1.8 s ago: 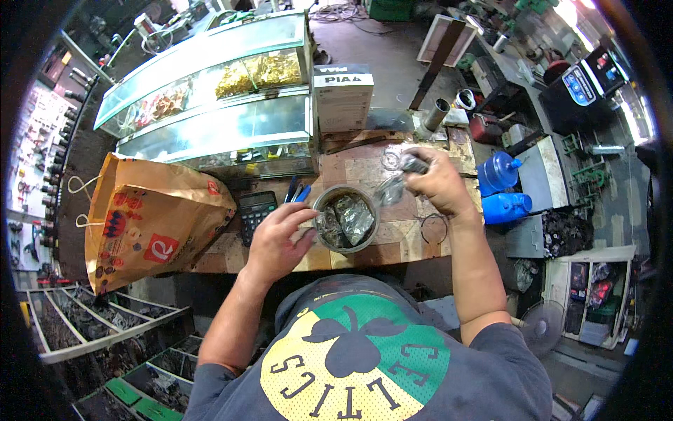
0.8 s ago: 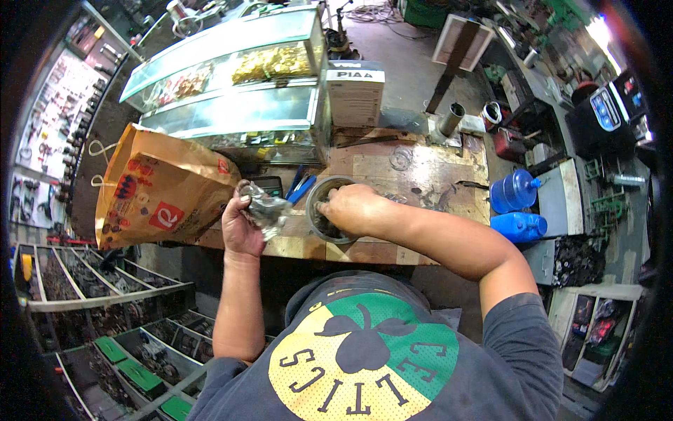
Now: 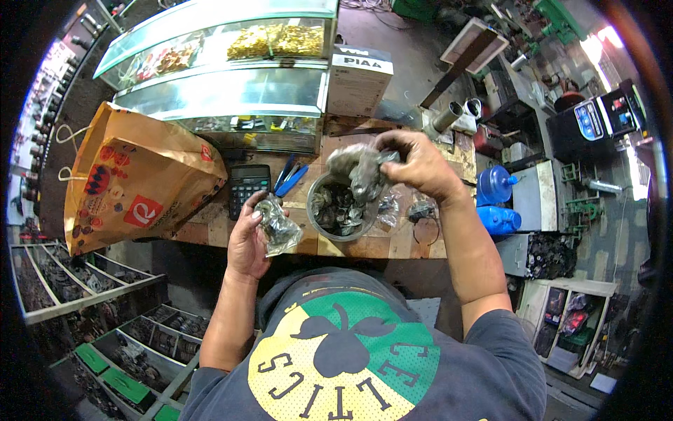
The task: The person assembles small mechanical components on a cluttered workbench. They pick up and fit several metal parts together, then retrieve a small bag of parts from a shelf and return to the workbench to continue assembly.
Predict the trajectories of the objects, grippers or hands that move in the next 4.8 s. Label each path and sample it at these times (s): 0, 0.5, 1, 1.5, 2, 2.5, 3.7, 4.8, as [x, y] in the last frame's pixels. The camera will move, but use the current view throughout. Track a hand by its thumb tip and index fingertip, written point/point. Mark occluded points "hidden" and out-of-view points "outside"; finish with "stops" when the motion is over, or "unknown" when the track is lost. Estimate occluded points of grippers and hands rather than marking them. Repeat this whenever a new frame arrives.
clear round plastic jar: [342, 206] [342, 206] [342, 206] [342, 206] [342, 206] [342, 206] [335, 205] outside
small dark packet of parts: [423, 208] [423, 208] [423, 208] [423, 208] [423, 208] [423, 208] [378, 165] hidden
shiny plastic bag of bushings: [278, 225] [271, 225] [276, 214] [404, 175] [377, 167] [403, 154] hidden hidden
crumpled grimy bag of parts: [360, 171] [382, 173] [394, 182] [394, 182] [394, 182] [394, 182] hidden hidden
small metal bushing: hidden hidden hidden hidden [337, 190] [262, 229] [294, 206] [286, 217]
left hand: [257, 215]/[262, 192] [253, 218]/[254, 197] [267, 221]/[253, 183] [345, 199]/[353, 171] [339, 202]/[331, 175] [255, 232]/[252, 222] [307, 209]/[299, 194] [291, 229]/[294, 228]
right hand: [382, 168]/[372, 153] [387, 184]/[383, 168] [337, 219]/[337, 217] [401, 171]/[397, 168] [380, 211]/[365, 176] [402, 168]/[394, 155] [373, 177]/[378, 160] unknown

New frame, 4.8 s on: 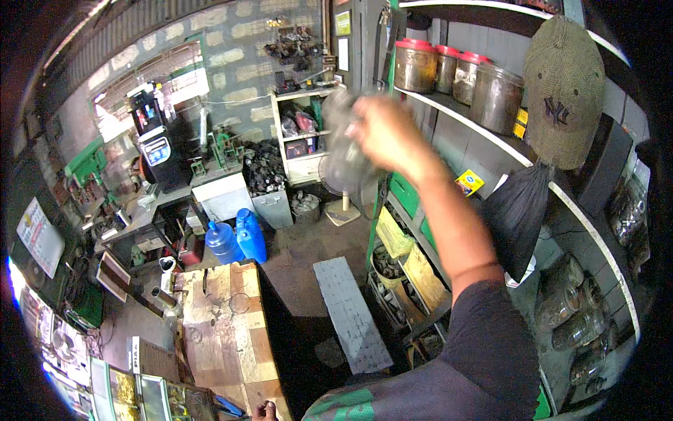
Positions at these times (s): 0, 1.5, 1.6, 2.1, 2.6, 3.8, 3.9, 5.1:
small metal bushing: [263, 408] outside outside hidden hidden hidden hidden hidden
left hand: [269, 403]/[272, 402] outside outside unknown
right hand: [353, 131]/[361, 120] [363, 419]/[353, 403] outside/[347, 409] outside outside unknown

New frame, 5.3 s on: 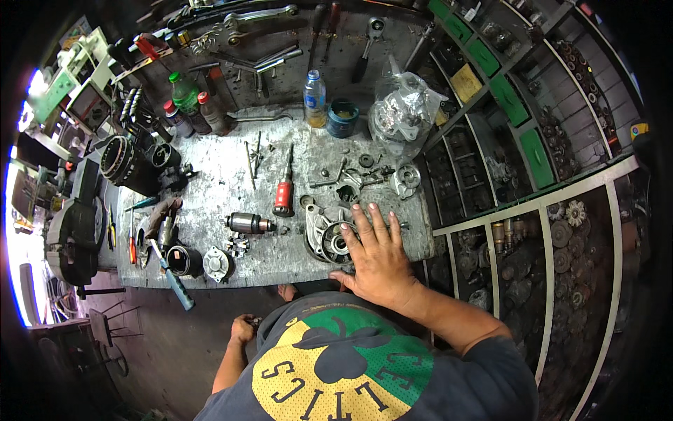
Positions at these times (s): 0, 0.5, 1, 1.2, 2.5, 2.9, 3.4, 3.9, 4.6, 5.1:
small metal bushing: [256, 321] [251, 324] [335, 229] [337, 229] [342, 244] stops
small dark metal piece: hidden hidden hidden hidden hidden hidden hidden hidden [370, 163] [346, 241]
left hand: [255, 325]/[253, 318] [251, 327]/[249, 323] [326, 237]/[323, 232] [328, 241]/[326, 232] [330, 259]/[326, 238] [309, 268]/[297, 238] [269, 278]/[260, 264] [284, 276]/[279, 259] [277, 295]/[269, 283] [321, 273]/[318, 255]
right hand: [334, 275]/[343, 227] [358, 253]/[359, 218] [347, 240]/[342, 227] [348, 242]/[346, 226] [350, 276]/[343, 224] [376, 250]/[382, 205] [412, 251]/[414, 245] [392, 177]/[393, 174] [374, 165]/[375, 161] [349, 242]/[346, 235]

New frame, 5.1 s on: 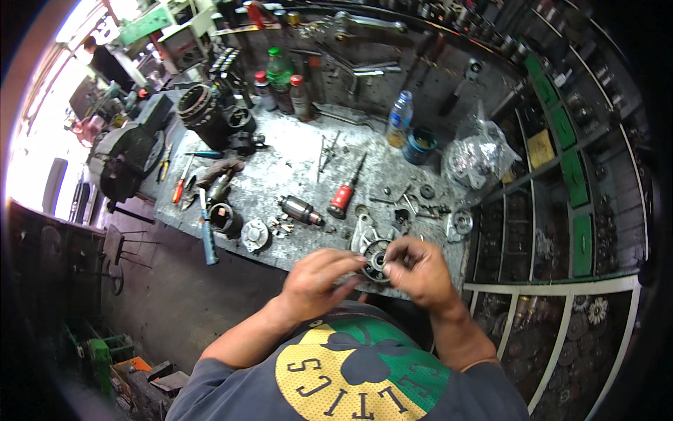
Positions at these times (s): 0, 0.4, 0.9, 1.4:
small dark metal piece: [387, 260] [364, 272] [209, 295] [189, 293]
left hand: [352, 280]/[357, 262] [353, 276]/[356, 266] [215, 290]/[213, 287] [190, 291]/[187, 288]
right hand: [389, 262]/[389, 254] [364, 279]/[365, 263] [243, 230]/[225, 207] [225, 128]/[220, 106]

